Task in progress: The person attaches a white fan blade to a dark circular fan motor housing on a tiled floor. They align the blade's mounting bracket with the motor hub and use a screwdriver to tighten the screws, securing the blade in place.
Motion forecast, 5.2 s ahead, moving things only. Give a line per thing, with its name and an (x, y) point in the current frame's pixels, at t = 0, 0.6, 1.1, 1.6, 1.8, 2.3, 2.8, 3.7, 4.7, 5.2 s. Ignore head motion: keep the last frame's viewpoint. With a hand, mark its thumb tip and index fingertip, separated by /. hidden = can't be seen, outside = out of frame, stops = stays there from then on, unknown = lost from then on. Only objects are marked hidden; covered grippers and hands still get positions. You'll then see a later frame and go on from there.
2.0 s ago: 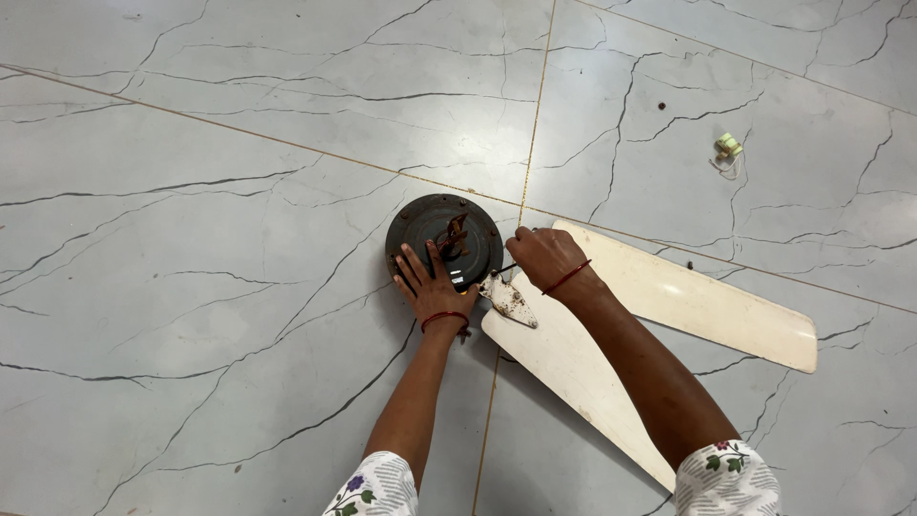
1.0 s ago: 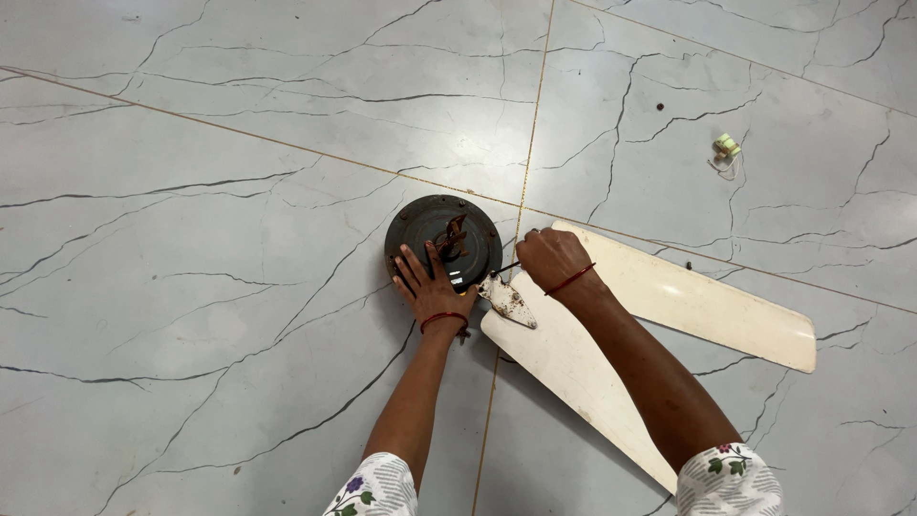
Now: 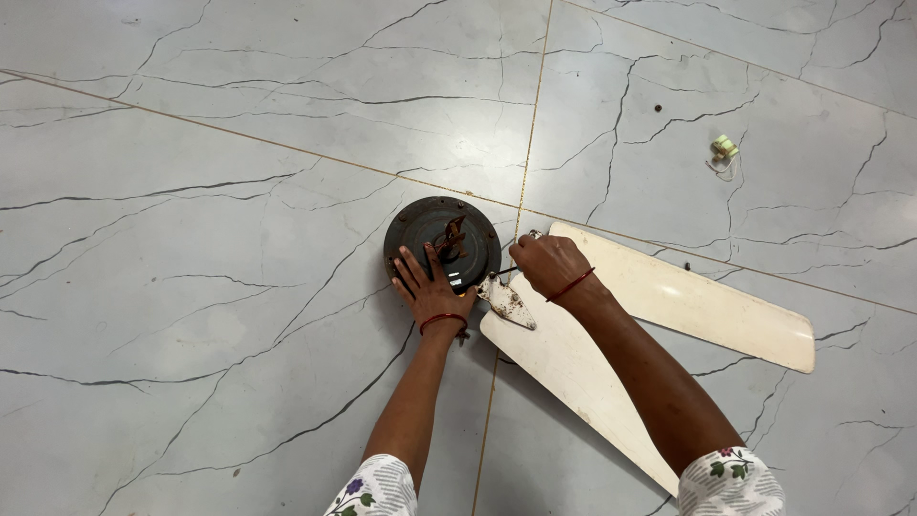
left hand: (475, 290)/(423, 242) (476, 290)/(423, 242) (475, 289)/(423, 242) (475, 288)/(422, 241) (474, 288)/(422, 241) (472, 287)/(423, 245) (477, 289)/(467, 247) (474, 292)/(460, 240) stops
right hand: (528, 261)/(522, 254) (531, 259)/(525, 250) (519, 270)/(527, 259) (530, 273)/(534, 269) (523, 274)/(533, 267) (535, 275)/(540, 272) (530, 272)/(536, 266) stops

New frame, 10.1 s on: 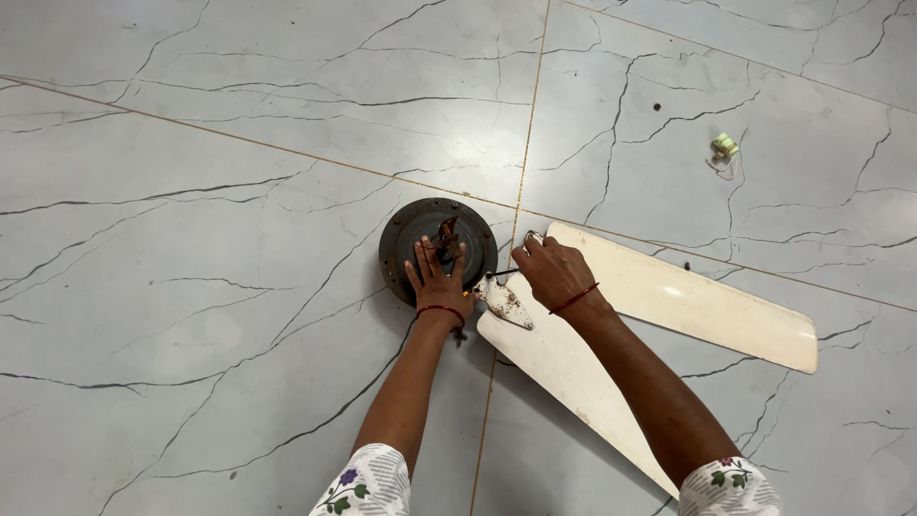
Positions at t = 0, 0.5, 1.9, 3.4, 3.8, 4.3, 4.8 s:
right hand: (536, 265)/(527, 257) (529, 261)/(520, 260) (533, 260)/(530, 258) (530, 264)/(523, 258) (518, 272)/(524, 265) (534, 263)/(529, 262) (524, 277)/(524, 257)

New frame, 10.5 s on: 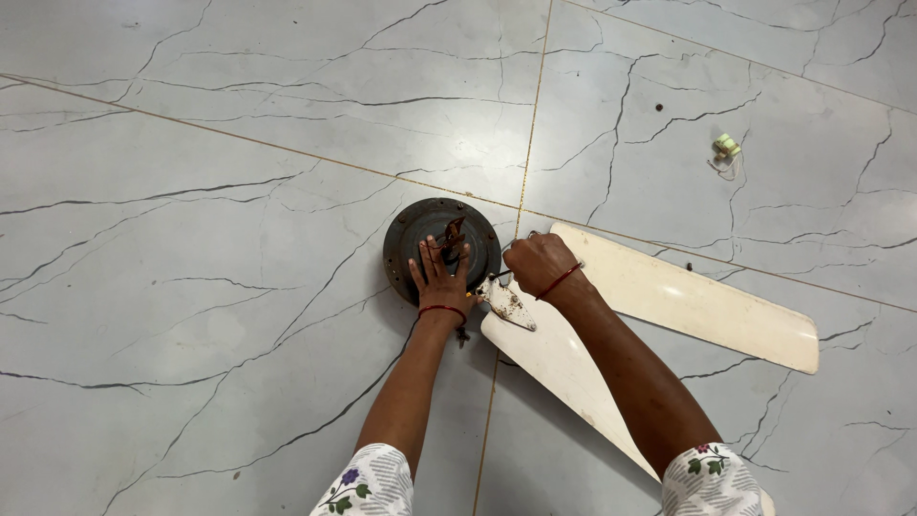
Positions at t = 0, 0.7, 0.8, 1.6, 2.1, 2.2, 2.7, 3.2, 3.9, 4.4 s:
screwdriver with blue-green handle: (510, 272) (511, 273) (512, 273) (527, 291) (510, 317) (511, 318) (508, 309) (475, 340) (473, 332) (470, 346)
left hand: (482, 298)/(466, 243) (483, 298)/(466, 243) (483, 297)/(466, 242) (476, 302)/(473, 250) (475, 304)/(475, 254) (474, 306)/(475, 255) (465, 308)/(470, 286) (464, 340)/(460, 321) (461, 337)/(455, 322) (454, 336)/(453, 325)
right hand: (528, 265)/(529, 270) (520, 278)/(534, 276) (520, 278)/(534, 278) (537, 299)/(542, 294) (504, 356)/(521, 322) (503, 356)/(521, 323) (498, 333)/(504, 330) (477, 358)/(476, 325) (472, 355)/(472, 317) (469, 358)/(469, 321)

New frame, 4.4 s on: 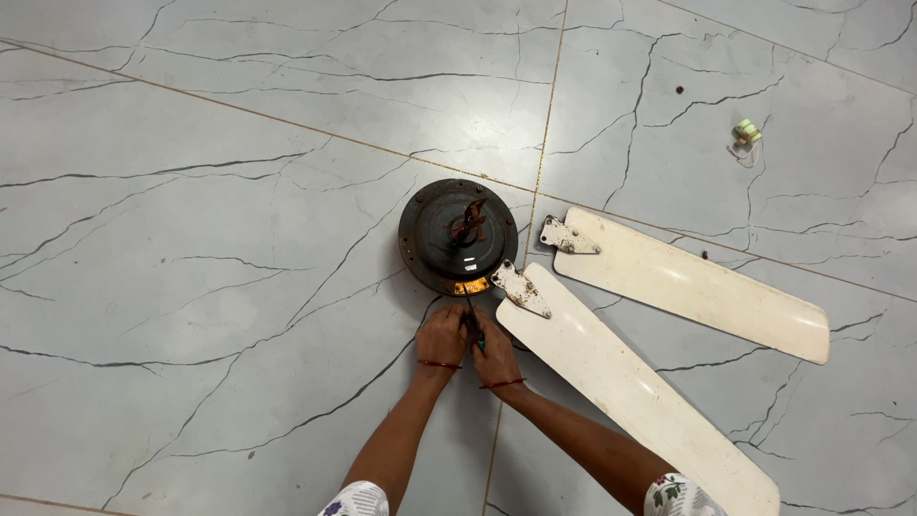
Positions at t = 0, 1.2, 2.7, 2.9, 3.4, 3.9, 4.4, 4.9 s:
screwdriver with blue-green handle: (476, 330) (508, 270) (500, 277) (499, 276) (501, 277) (507, 284) (526, 293) (528, 289)
left hand: (460, 319)/(460, 309) (487, 274)/(432, 222) (485, 283)/(424, 225) (485, 283)/(423, 226) (485, 284)/(427, 225) (487, 281)/(428, 222) (487, 280)/(431, 221) (486, 280)/(447, 219)
right hand: (474, 341)/(476, 305) (502, 280)/(501, 270) (495, 290)/(491, 279) (492, 291)/(495, 284) (494, 291)/(495, 280) (494, 288)/(504, 267) (544, 306)/(529, 291) (556, 296)/(532, 285)

